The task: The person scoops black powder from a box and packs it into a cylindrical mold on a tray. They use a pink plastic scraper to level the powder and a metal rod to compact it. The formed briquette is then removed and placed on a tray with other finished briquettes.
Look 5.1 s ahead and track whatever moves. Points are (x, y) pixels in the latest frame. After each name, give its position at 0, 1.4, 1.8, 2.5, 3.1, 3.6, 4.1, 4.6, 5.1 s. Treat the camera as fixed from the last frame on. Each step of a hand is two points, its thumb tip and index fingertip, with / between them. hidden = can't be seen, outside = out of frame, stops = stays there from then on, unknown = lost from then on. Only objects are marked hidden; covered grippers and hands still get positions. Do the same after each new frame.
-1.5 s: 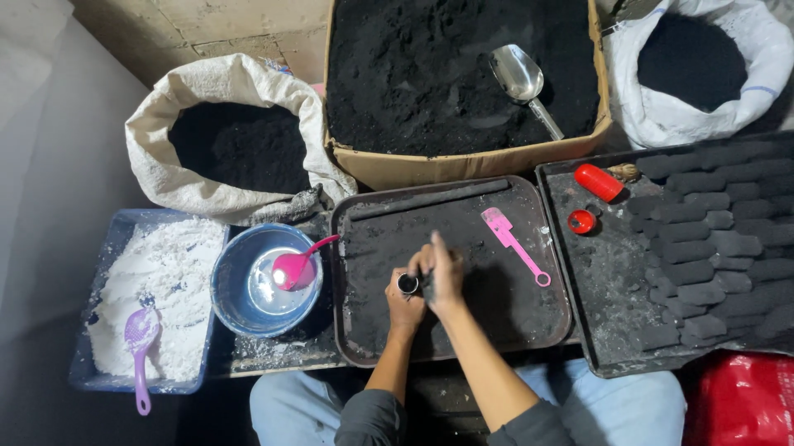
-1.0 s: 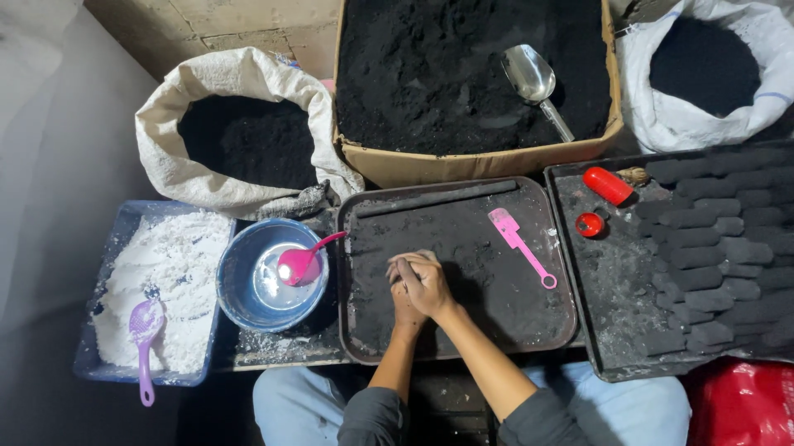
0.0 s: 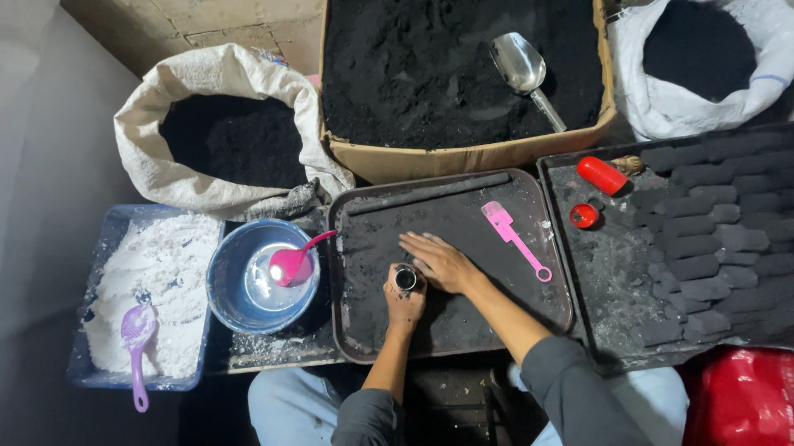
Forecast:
right hand: (414, 260)/(400, 244) (449, 345)/(442, 298) (444, 332)/(439, 298) (458, 331)/(455, 292) (451, 339)/(450, 284) (434, 345)/(434, 289) (428, 318)/(434, 312) (441, 311)/(438, 274) (448, 299)/(430, 270)

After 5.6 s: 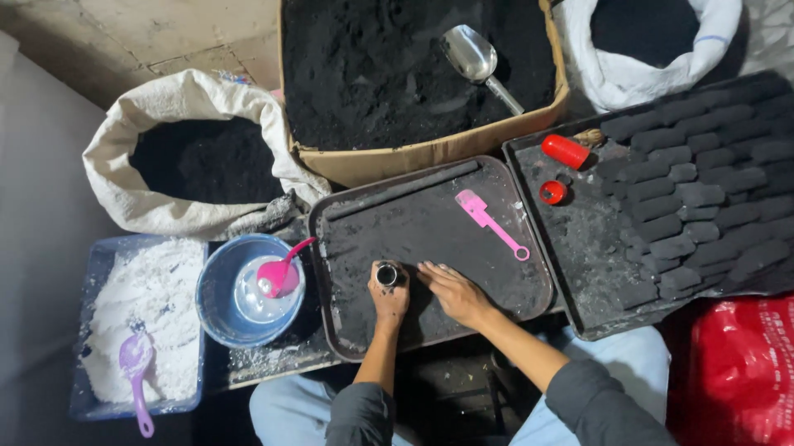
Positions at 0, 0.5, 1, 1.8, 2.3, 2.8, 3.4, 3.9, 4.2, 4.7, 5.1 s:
right hand: (435, 288)/(423, 284) (451, 275)/(445, 273) (437, 222)/(424, 259) (416, 295)/(423, 247) (427, 289)/(412, 267) (425, 319)/(427, 250) (405, 268)/(393, 262) (407, 272)/(395, 266) (428, 281)/(420, 262) (440, 283)/(432, 277) (421, 264)/(417, 260)

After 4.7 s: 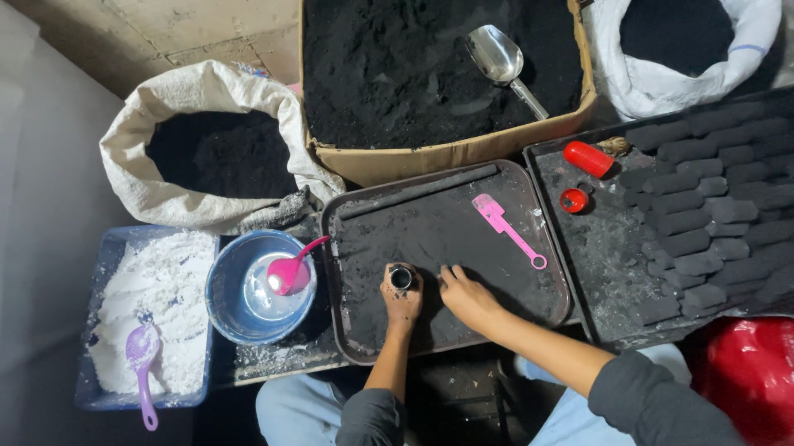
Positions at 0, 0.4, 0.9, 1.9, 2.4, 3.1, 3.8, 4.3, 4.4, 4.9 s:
right hand: (453, 290)/(445, 283) (436, 271)/(431, 266) (405, 284)/(390, 282) (452, 301)/(444, 271) (441, 299)/(441, 300) (409, 286)/(394, 279) (437, 314)/(459, 259) (414, 270)/(399, 252) (410, 255)/(400, 236) (428, 263)/(403, 247)

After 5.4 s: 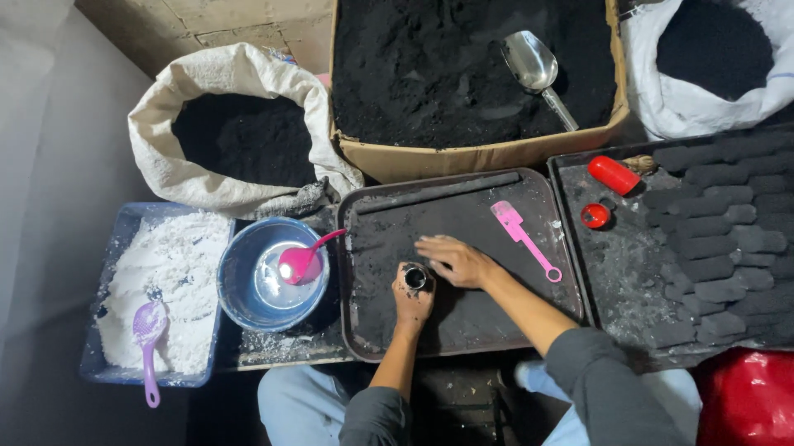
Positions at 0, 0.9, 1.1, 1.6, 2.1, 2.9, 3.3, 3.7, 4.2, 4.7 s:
right hand: (430, 261)/(418, 253) (459, 297)/(484, 256) (452, 293)/(450, 262) (470, 286)/(468, 262) (464, 290)/(459, 286) (420, 273)/(407, 272) (419, 267)/(411, 267) (456, 314)/(479, 263) (449, 289)/(444, 287) (478, 299)/(474, 278)

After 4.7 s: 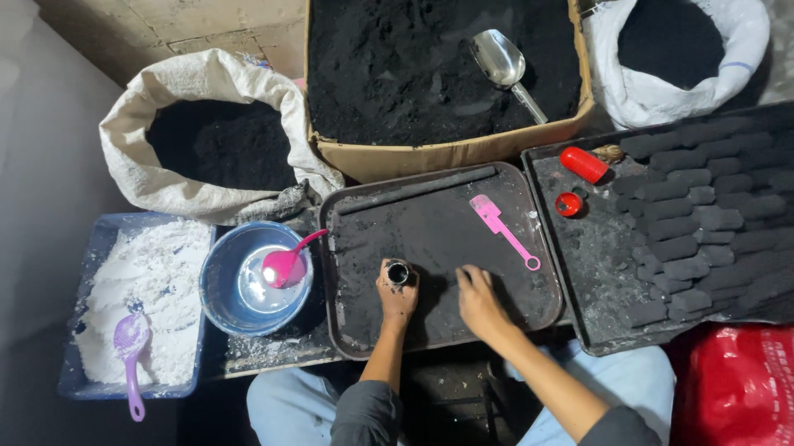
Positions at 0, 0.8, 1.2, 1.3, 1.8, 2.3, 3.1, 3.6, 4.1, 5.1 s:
long dark metal rod: (417, 190) (417, 190) (417, 190) (417, 190) (417, 190) (417, 190) (417, 190) (417, 190) (417, 190) (416, 172)
right hand: (463, 291)/(457, 271) (430, 273)/(429, 268) (404, 269)/(388, 261) (411, 264)/(397, 253) (438, 295)/(434, 247) (434, 286)/(420, 273) (421, 263)/(420, 257) (460, 246)/(457, 227) (471, 233)/(476, 215) (417, 196)/(414, 218)

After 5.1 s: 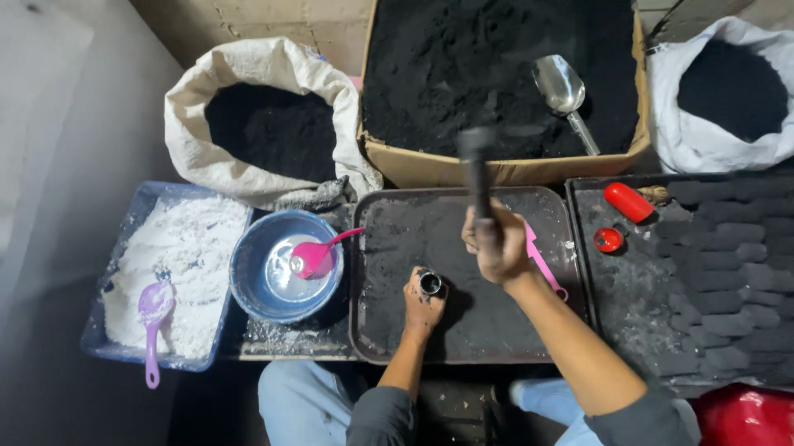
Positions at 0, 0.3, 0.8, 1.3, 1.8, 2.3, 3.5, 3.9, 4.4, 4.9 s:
long dark metal rod: (480, 192) (511, 241) (452, 254) (444, 251) (449, 253) (441, 251) (466, 280) (444, 266) (491, 301) (501, 300)
left hand: (442, 283)/(432, 277) (443, 283)/(433, 278) (443, 285)/(429, 281) (442, 288)/(430, 281) (451, 257)/(432, 279) (465, 273)/(448, 267) (442, 290)/(432, 278) stops
right hand: (483, 217)/(469, 236) (521, 256)/(476, 258) (459, 262)/(434, 264) (432, 231)/(431, 265) (440, 237)/(438, 268) (424, 237)/(431, 271) (439, 260)/(454, 302) (419, 248)/(438, 285) (478, 256)/(479, 323) (495, 259)/(495, 322)

